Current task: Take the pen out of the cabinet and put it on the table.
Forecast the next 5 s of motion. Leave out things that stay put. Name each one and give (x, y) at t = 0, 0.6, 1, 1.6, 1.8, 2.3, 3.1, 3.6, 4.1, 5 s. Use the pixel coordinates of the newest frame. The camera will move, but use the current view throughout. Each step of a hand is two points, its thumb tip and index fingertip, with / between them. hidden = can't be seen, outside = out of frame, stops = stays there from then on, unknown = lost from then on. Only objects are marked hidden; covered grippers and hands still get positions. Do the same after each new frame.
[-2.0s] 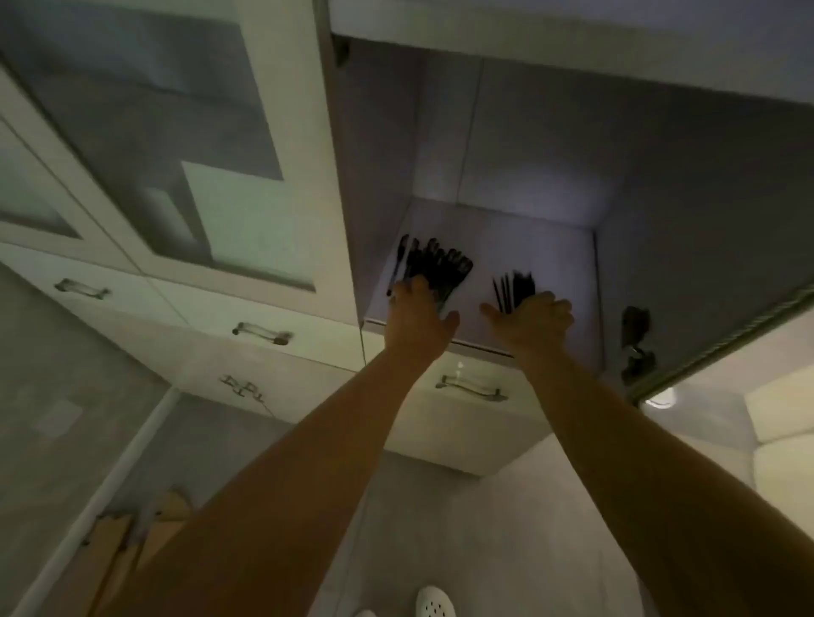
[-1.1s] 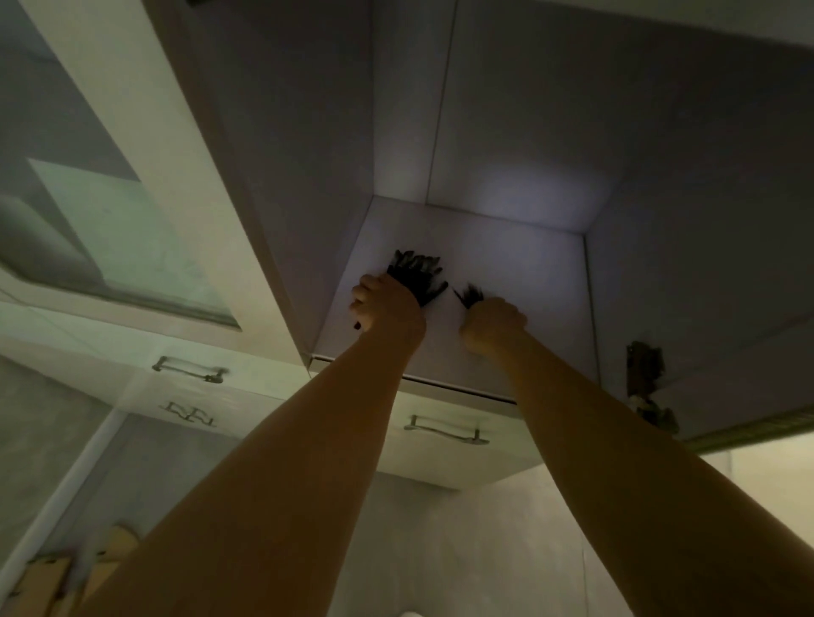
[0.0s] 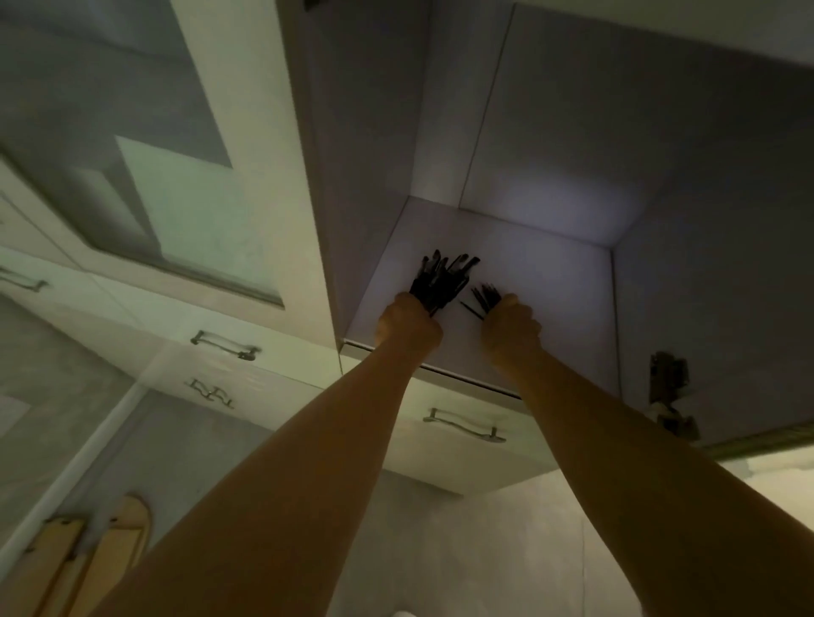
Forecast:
bunch of black gel pens: (426, 298) (275, 457) outside outside hidden hidden hidden hidden hidden hidden
bunch of ink refills: (492, 309) (389, 362) (227, 518) outside outside hidden hidden hidden hidden hidden
left hand: (426, 322)/(411, 308) (301, 481)/(293, 470) outside outside unknown
right hand: (496, 322)/(517, 306) (374, 356)/(373, 378) (203, 526)/(218, 534) outside outside unknown

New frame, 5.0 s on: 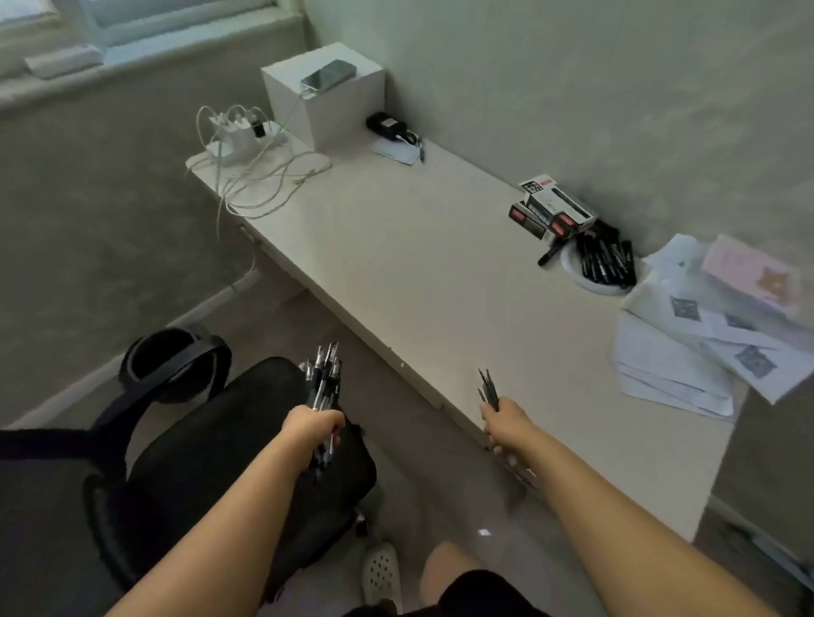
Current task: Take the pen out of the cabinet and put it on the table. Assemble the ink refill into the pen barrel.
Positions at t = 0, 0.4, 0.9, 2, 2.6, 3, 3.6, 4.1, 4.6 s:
bunch of black gel pens: (322, 406) (394, 304) (420, 252) (438, 220) (418, 231) (413, 231) stops
bunch of ink refills: (492, 402) (512, 315) (509, 278) (476, 241) (458, 256) (455, 260) (456, 260) hidden hidden
left hand: (341, 426)/(335, 429) (402, 329)/(397, 330) (422, 277)/(417, 272) (440, 250)/(423, 219) (445, 246)/(461, 223) (445, 244)/(456, 223) (444, 245)/(452, 243) (449, 237)/(455, 238) (454, 243)/(455, 244)
right hand: (485, 403)/(486, 418) (504, 333)/(504, 341) (501, 297)/(502, 308) (474, 259)/(494, 269) (476, 262)/(497, 267) (475, 266)/(492, 268) (473, 265)/(492, 266) (462, 253)/(470, 245) (456, 247)/(463, 253)

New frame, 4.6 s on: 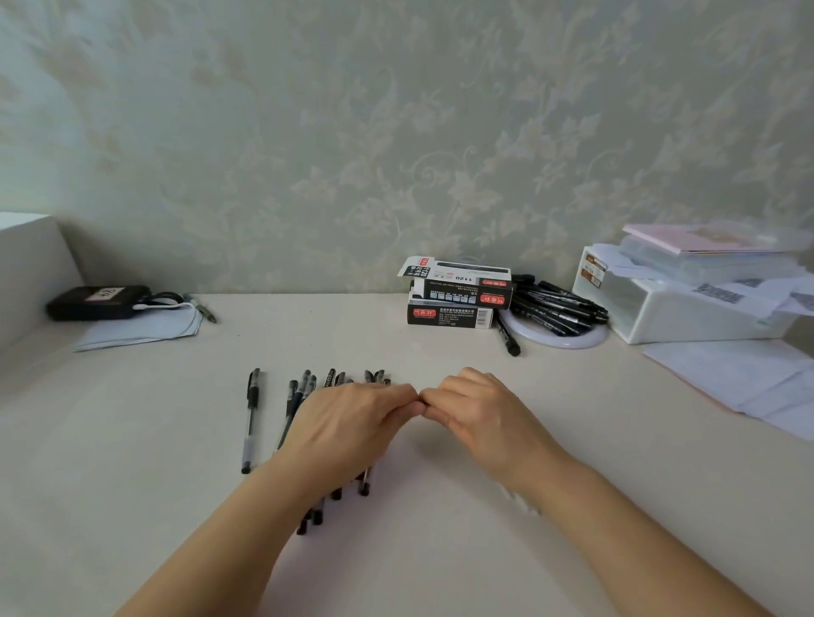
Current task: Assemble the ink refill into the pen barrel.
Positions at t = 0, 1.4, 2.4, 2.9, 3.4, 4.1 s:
clear gel pen with black grip: hidden (401, 397) (406, 375) (398, 411) (393, 404) (394, 403)
small metal pen tip cone: hidden (427, 391) (430, 368) (423, 405) (440, 388) hidden
left hand: (418, 401)/(403, 404) (420, 393)/(419, 391) (422, 371)/(420, 371) (415, 405)/(420, 406) (408, 396)/(419, 384) (400, 400)/(422, 382)
right hand: (417, 407)/(427, 410) (421, 379)/(423, 397) (430, 363)/(427, 372) (420, 406)/(420, 395) (436, 384)/(437, 384) (438, 440)/(416, 427)

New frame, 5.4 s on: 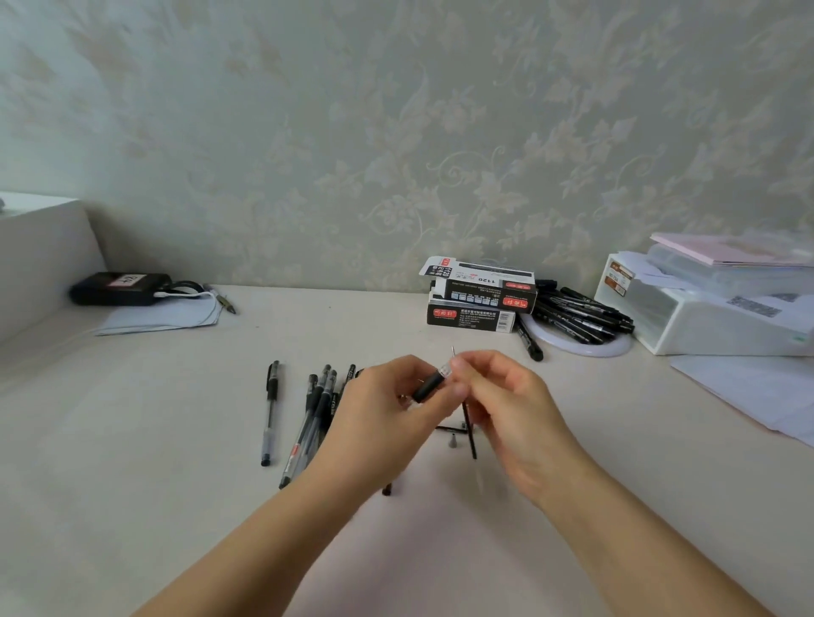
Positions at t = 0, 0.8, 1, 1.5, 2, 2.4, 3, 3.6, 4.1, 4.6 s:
clear gel pen with black grip: (420, 394) (261, 358) (253, 378) (283, 388) (405, 403) (410, 406) (414, 407) (404, 400) (409, 411) (412, 407)
small metal pen tip cone: (453, 441) (453, 441) (453, 441) (453, 441) (453, 441) (453, 441) (453, 441) (451, 417) (449, 395) (445, 401)
thin black ink refill: (468, 426) hidden hidden hidden (285, 417) stops
thin black ink refill: hidden hidden hidden hidden (484, 409) (488, 385) (485, 369) (430, 383) (435, 398) hidden
capped clear gel pen: (270, 412) (270, 412) (270, 412) (295, 418) hidden hidden hidden hidden hidden hidden
left hand: (466, 385)/(448, 401) (268, 361)/(268, 369) (247, 383)/(241, 392) (282, 387)/(277, 389) (435, 394)/(421, 379) (430, 395)/(432, 398) (437, 400)/(442, 399) (429, 395)/(437, 372) (434, 404)/(448, 390) (433, 401)/(440, 398)
right hand: (451, 365)/(446, 366) (484, 364)/(488, 365) (482, 397)/(492, 403) (477, 418)/(491, 426) (479, 409)/(490, 416) (481, 380)/(484, 391) (481, 359)/(473, 367) (436, 442)/(445, 436) (450, 393)/(448, 385) (444, 404)/(445, 396)

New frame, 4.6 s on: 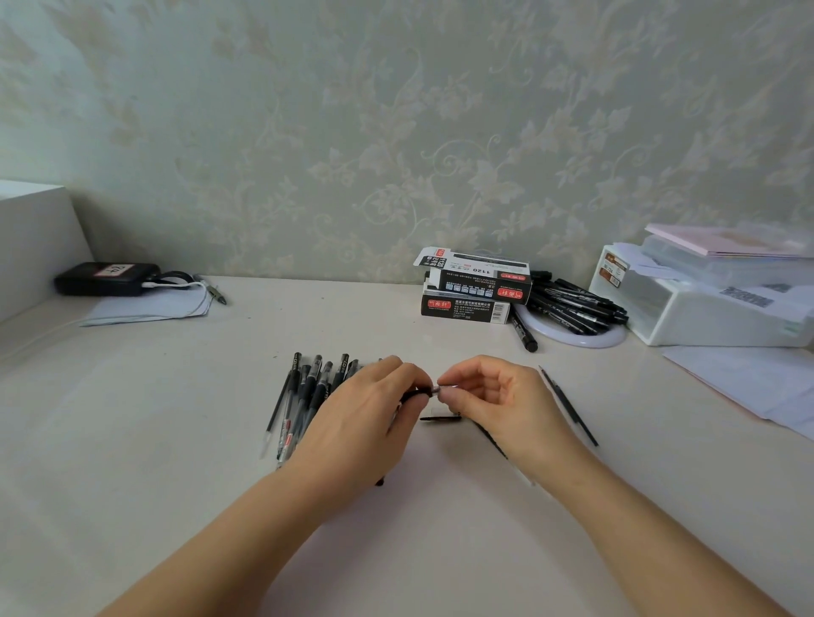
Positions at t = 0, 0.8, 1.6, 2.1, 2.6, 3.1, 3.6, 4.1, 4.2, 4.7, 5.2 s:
clear gel pen with black grip: (406, 397) (405, 395) (416, 387) (397, 382) (401, 391) (414, 389) (490, 352) (568, 383) (567, 383) (570, 375) hidden
pen cap with black clip: (441, 417) (441, 417) (441, 417) (446, 417) (442, 387) (443, 387) (522, 320) (558, 370) (557, 371) (560, 365) hidden
small metal pen tip cone: (439, 391) (439, 389) (440, 384) (430, 376) hidden hidden hidden hidden hidden hidden hidden
clear gel pen with black grip: hidden hidden hidden hidden hidden hidden hidden hidden hidden (390, 414) (391, 393)
pen cap with black clip: hidden hidden hidden hidden hidden hidden hidden hidden hidden (404, 381) (415, 363)
left hand: (427, 390)/(435, 388) (429, 387)/(436, 383) (423, 380)/(427, 382) (413, 377)/(420, 373) (420, 388)/(427, 380) (424, 387)/(426, 386) (447, 390)/(443, 357) (419, 414)/(397, 390) (410, 409)/(393, 388) (395, 406)/(384, 405) (386, 386)/(374, 397)
right hand: (438, 394)/(439, 386) (438, 381)/(439, 394) (439, 368)/(452, 405) (439, 415)/(429, 404) (440, 388)/(427, 386) (434, 390)/(435, 385) (509, 322)/(500, 328) (567, 375)/(568, 387) (566, 375)/(568, 386) (572, 369)/(575, 381) (531, 358)/(529, 369)

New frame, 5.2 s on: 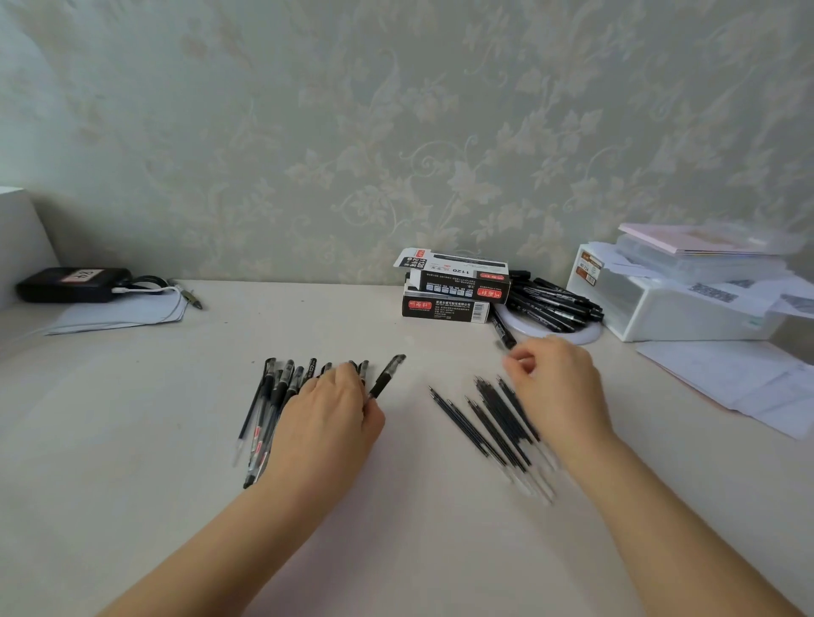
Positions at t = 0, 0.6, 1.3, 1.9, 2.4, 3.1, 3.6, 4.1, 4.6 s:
clear gel pen with black grip: (371, 396) (399, 384) (386, 394) (378, 389) (395, 392) stops
pen cap with black clip: (394, 365) (432, 360) (419, 384) (417, 418) (421, 409) stops
small metal pen tip cone: hidden hidden hidden (404, 379) (419, 393) (421, 388) (430, 382) (428, 406) (426, 431)
left hand: (366, 389)/(353, 400) (405, 380)/(403, 372) (422, 391)/(370, 403) (389, 385)/(381, 382) (412, 390)/(411, 391) (411, 385)/(415, 385) (408, 384)/(411, 385) (400, 380)/(401, 381) (408, 382)/(411, 381)
right hand: (510, 356)/(508, 367) (453, 351)/(454, 329) (422, 373)/(422, 381) (419, 424)/(421, 419) (419, 385)/(417, 396) (420, 378)/(419, 385) (430, 380)/(428, 377) (423, 423)/(408, 424) (423, 377)/(415, 381)

